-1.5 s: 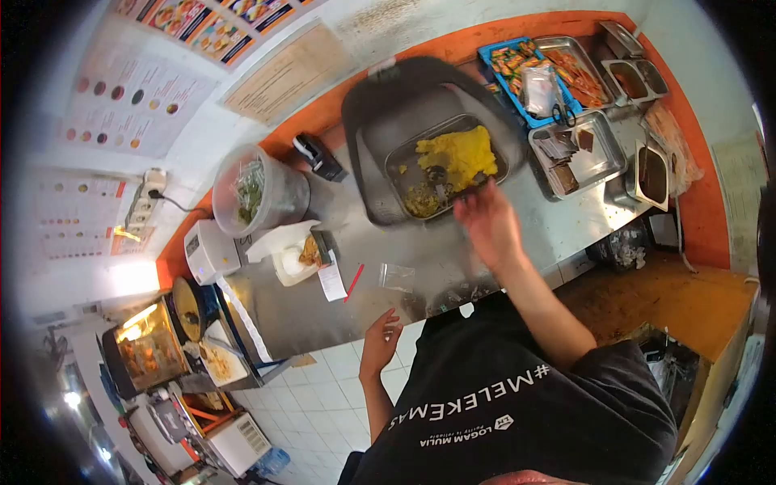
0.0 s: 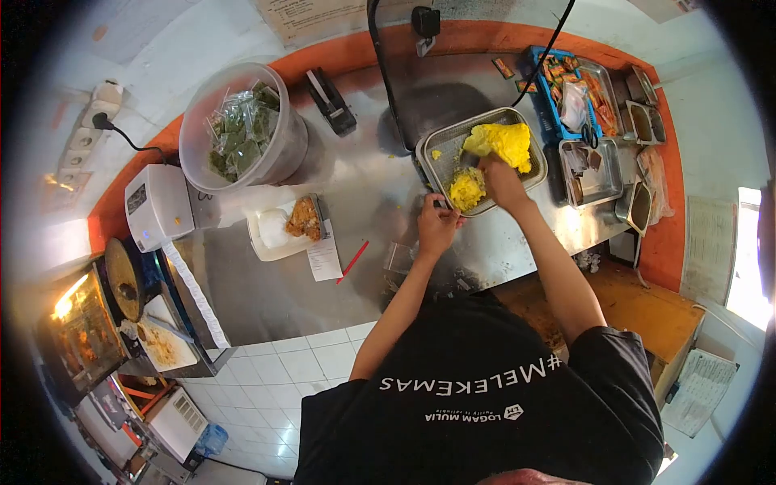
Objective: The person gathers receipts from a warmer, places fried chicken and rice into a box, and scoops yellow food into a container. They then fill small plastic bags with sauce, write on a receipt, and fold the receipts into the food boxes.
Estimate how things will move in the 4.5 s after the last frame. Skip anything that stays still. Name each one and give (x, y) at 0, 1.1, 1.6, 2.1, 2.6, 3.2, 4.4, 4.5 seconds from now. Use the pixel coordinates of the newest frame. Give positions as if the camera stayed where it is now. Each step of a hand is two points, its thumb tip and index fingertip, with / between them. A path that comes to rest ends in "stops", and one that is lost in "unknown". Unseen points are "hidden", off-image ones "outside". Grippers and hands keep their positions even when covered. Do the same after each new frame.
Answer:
metal serving scoop: (481, 170) (479, 190) (342, 207) (310, 187) (478, 178) stops
portion of yellow scrambled egg: (467, 187) (466, 194) (332, 210) (288, 212) stops
left hand: (456, 210)/(444, 198) (452, 211)/(442, 198) (362, 276)/(360, 264) (302, 320)/(302, 311) (370, 233)/(370, 235) (544, 286)/(536, 270) (614, 163)/(605, 149) (613, 166)/(605, 154)
right hand: (486, 177)/(479, 170) (487, 192)/(482, 190) (355, 207)/(353, 204) (327, 212)/(322, 200) (512, 203)/(516, 192) (609, 127)/(607, 124) (627, 156)/(622, 149) (636, 163)/(631, 158)

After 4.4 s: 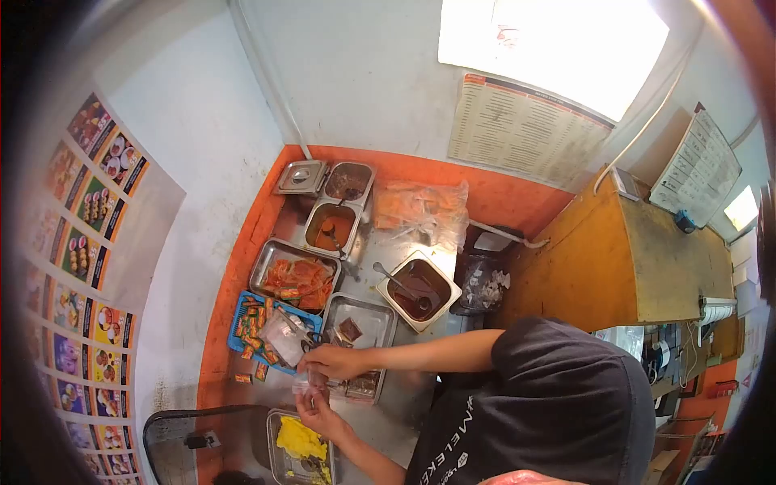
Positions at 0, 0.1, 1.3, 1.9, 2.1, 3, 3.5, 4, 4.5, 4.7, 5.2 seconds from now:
small clear sauce bag: (310, 383) (315, 383) (366, 260) (366, 262) (365, 268) (357, 276) (359, 282) (356, 286) (348, 261) (328, 213) (335, 176)
black long-handled sauce spoon: (344, 194) (344, 194) (344, 194) (338, 198) (338, 194) (356, 177) (348, 178) (361, 178) (371, 182) (368, 172) (348, 147)
left hand: (310, 394)/(300, 387) (316, 392)/(306, 387) (365, 280)/(364, 277) (387, 278)/(356, 271) (383, 282)/(350, 278) (379, 289)/(344, 288) (378, 295)/(344, 292) (375, 297)/(342, 295) (360, 270)/(330, 260) (342, 225)/(319, 211) (347, 186)/(321, 173)
right hand: (309, 367)/(301, 370) (317, 365)/(310, 370) (375, 266)/(375, 263) (342, 198)/(335, 200) (340, 193)/(335, 195) (355, 173)/(357, 179) (348, 174)/(349, 178) (360, 171)/(360, 176) (377, 173)/(375, 177) (376, 162)/(372, 165) (351, 134)/(348, 138)

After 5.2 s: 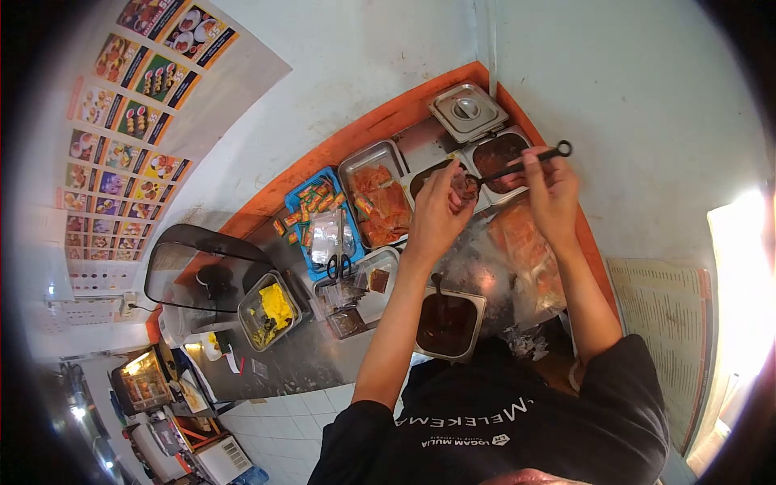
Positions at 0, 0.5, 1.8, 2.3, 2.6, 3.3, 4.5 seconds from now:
small clear sauce bag: (462, 190) (480, 182) (329, 291) (234, 403) (227, 405) (220, 344) (220, 344)
left hand: (474, 202)/(459, 162) (488, 181)/(476, 146) (290, 322)/(243, 280) (217, 420)/(202, 412) (213, 413)/(204, 406) (196, 354)/(192, 349) (236, 381)/(234, 372)
right hand: (528, 159)/(523, 155) (515, 199)/(516, 189) (304, 312)/(303, 293) (215, 413)/(214, 411) (210, 413)/(209, 409) (242, 366)/(237, 360) (229, 366)/(231, 367)

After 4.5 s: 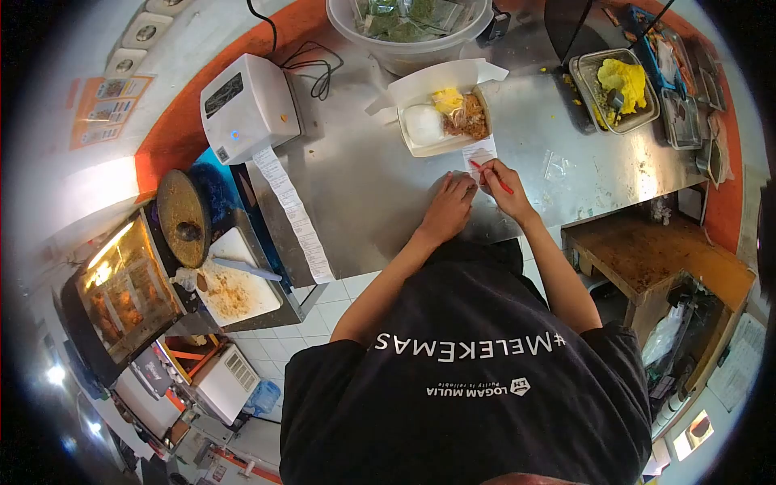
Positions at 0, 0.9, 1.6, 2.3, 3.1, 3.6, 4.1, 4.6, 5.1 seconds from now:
long printed receipt strip: (295, 215) (295, 215) (295, 215) (295, 215) (295, 215) (327, 281) (320, 226) (328, 332) (307, 363)
left hand: (469, 208)/(476, 187) (430, 150)/(406, 98) (432, 145)/(409, 115) (430, 157)/(422, 129) (329, 282)/(298, 290) (338, 325)/(326, 320) (358, 277)/(345, 271) (362, 401)/(356, 390) (357, 450)/(351, 439)
right hand: (488, 169)/(484, 172) (494, 123)/(483, 76) (475, 127)/(477, 101) (481, 137)/(464, 117) (376, 295)/(376, 273) (323, 317)/(324, 300) (343, 288)/(345, 254) (258, 309)/(262, 300) (158, 359)/(152, 350)

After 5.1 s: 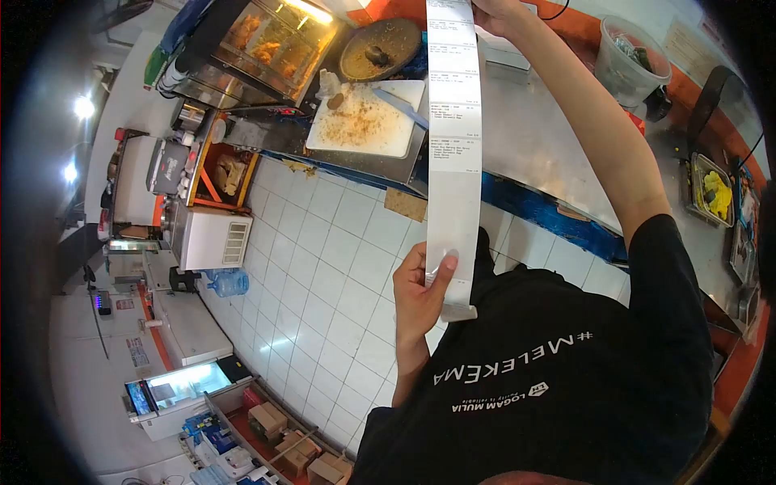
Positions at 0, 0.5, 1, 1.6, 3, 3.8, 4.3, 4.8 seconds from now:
long printed receipt strip: (455, 158) (489, 173) (525, 191) (528, 77) (534, 49) (511, 53) (520, 68) (542, 69)

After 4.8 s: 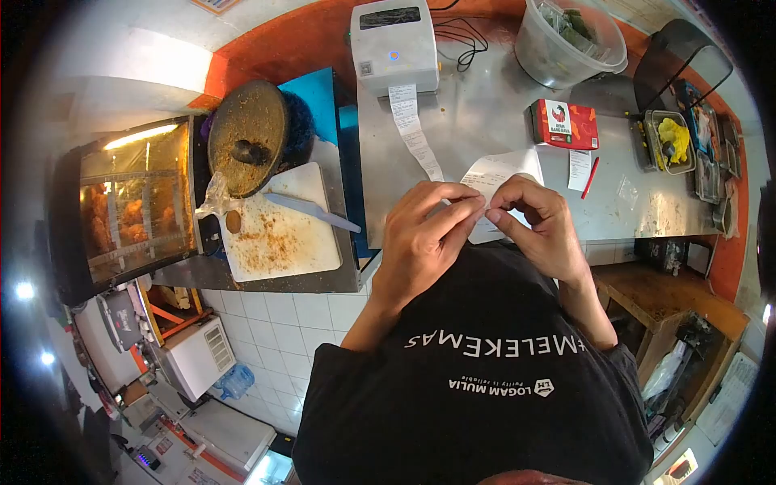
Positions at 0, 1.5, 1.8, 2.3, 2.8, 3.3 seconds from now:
red and white takeaway box with chicken and rice: (565, 125) (579, 117) (578, 116) (579, 114) (575, 108) (658, 203)
red pen: (589, 177) (589, 177) (589, 177) (589, 177) (603, 162) hidden
short order receipt: (580, 170) (580, 170) (580, 170) (580, 170) (587, 160) (630, 232)
long printed receipt strip: (497, 182) (564, 162) (564, 162) (564, 162) (564, 162) hidden
small torn receipt slip: hidden (573, 148) (569, 141) (577, 135) (574, 129) (648, 222)
left hand: (473, 213)/(476, 202) (568, 143)/(578, 122) (568, 145)/(577, 122) (577, 139)/(578, 115) (572, 135)/(573, 102) (642, 226)/(664, 200)
right hand: (492, 214)/(494, 211) (573, 149)/(568, 158) (575, 148)/(575, 156) (585, 170)/(594, 170) (598, 163)/(599, 161) (657, 232)/(646, 211)

